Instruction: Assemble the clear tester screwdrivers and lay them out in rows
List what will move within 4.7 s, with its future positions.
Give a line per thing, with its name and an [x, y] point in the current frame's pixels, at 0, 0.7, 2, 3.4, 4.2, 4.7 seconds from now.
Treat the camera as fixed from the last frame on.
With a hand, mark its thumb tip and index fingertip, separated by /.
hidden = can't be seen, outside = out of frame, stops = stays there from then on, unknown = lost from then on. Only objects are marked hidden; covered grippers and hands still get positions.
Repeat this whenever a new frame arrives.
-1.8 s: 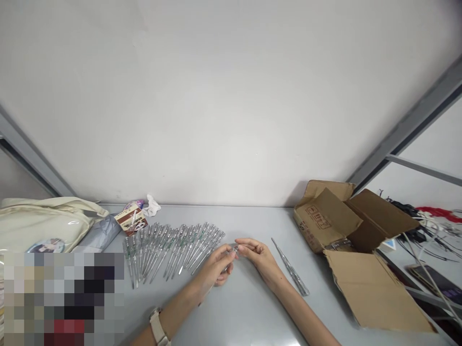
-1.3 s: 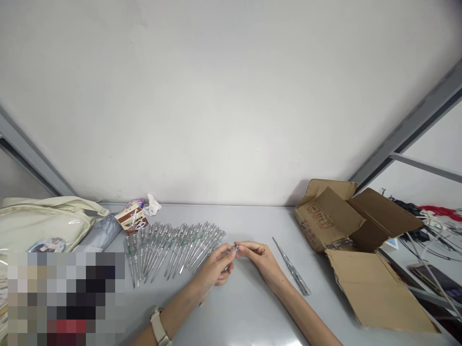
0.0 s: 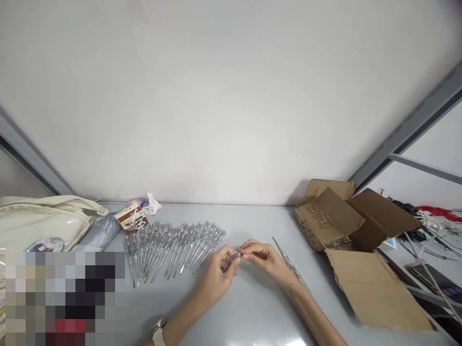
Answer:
clear tester screwdriver: [224, 263] [217, 260] [231, 256] [234, 259] [225, 255] [229, 255]
left hand: [241, 257]/[238, 265] [226, 257]/[233, 258] [243, 254]/[234, 257] [238, 249]/[241, 260] [226, 254]/[231, 261] [239, 252]/[241, 257]
right hand: [245, 255]/[240, 257] [233, 253]/[231, 252] [248, 240]/[243, 240] [250, 241]/[246, 243] [241, 243]/[238, 243] [245, 241]/[242, 243]

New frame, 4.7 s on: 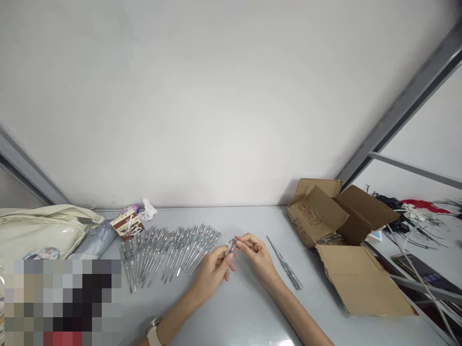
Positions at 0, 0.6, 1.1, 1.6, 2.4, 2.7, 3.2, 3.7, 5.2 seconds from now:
clear tester screwdriver: [224, 256] [218, 256] [217, 264] [215, 263] [214, 263] [214, 262] [214, 262] [214, 264] [214, 266]
clear tester screwdriver: [284, 263] [284, 263] [280, 263] [275, 272] [272, 274] [273, 270] [271, 269] [271, 268] [273, 274]
left hand: [233, 252]/[235, 257] [224, 253]/[229, 250] [236, 265]/[224, 270] [232, 264]/[222, 270] [232, 262]/[221, 270] [230, 260]/[220, 269] [230, 261]/[221, 269] [230, 262]/[221, 270] [231, 266]/[223, 274]
right hand: [238, 241]/[236, 243] [251, 251]/[243, 238] [283, 267]/[286, 269] [284, 276]/[278, 273] [280, 274]/[274, 275] [283, 270]/[278, 271] [281, 267]/[276, 270] [281, 267]/[276, 270] [274, 268]/[275, 285]

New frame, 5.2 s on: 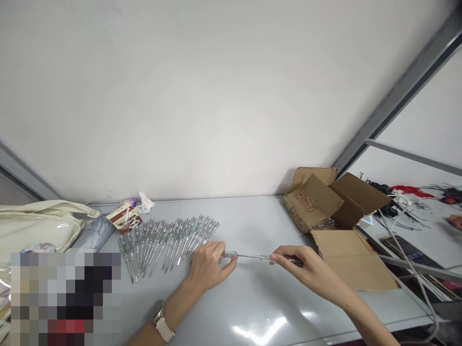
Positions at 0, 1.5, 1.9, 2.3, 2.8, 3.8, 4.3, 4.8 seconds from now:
clear tester screwdriver: [214, 255] [214, 257] [215, 258] [216, 261] [216, 257] [212, 242] [213, 231] [211, 243]
clear tester screwdriver: [271, 259] [273, 270] [274, 273] [281, 279] [283, 276] [288, 236] stops
left hand: [230, 254]/[222, 261] [231, 258]/[224, 263] [233, 259]/[225, 264] [242, 261]/[225, 265] [236, 254]/[224, 259] [216, 248]/[223, 238] [218, 247]/[222, 232] [193, 235]/[196, 227]
right hand: [272, 254]/[272, 269] [261, 273]/[266, 286] [262, 274]/[266, 289] [267, 273]/[273, 293] [275, 275]/[278, 288] [270, 232]/[264, 221] [223, 226]/[214, 220] [213, 240]/[206, 225]

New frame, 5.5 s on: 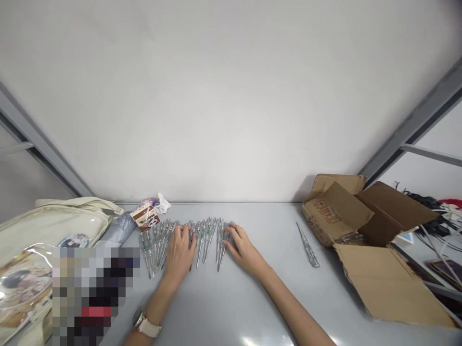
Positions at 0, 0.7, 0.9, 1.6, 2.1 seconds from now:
left hand: [193, 234]/[193, 232] [192, 235]/[192, 232] [192, 236]/[195, 233] [200, 238]/[199, 232] [173, 245]/[161, 231]
right hand: [227, 242]/[223, 231] [233, 237]/[226, 229] [233, 236]/[229, 233] [259, 229]/[251, 224] [225, 230]/[226, 220]

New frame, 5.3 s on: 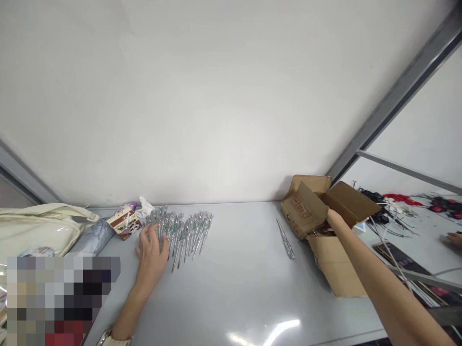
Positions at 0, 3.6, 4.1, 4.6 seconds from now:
bunch of clear tester screwdrivers: hidden hidden [335, 202] [386, 188]

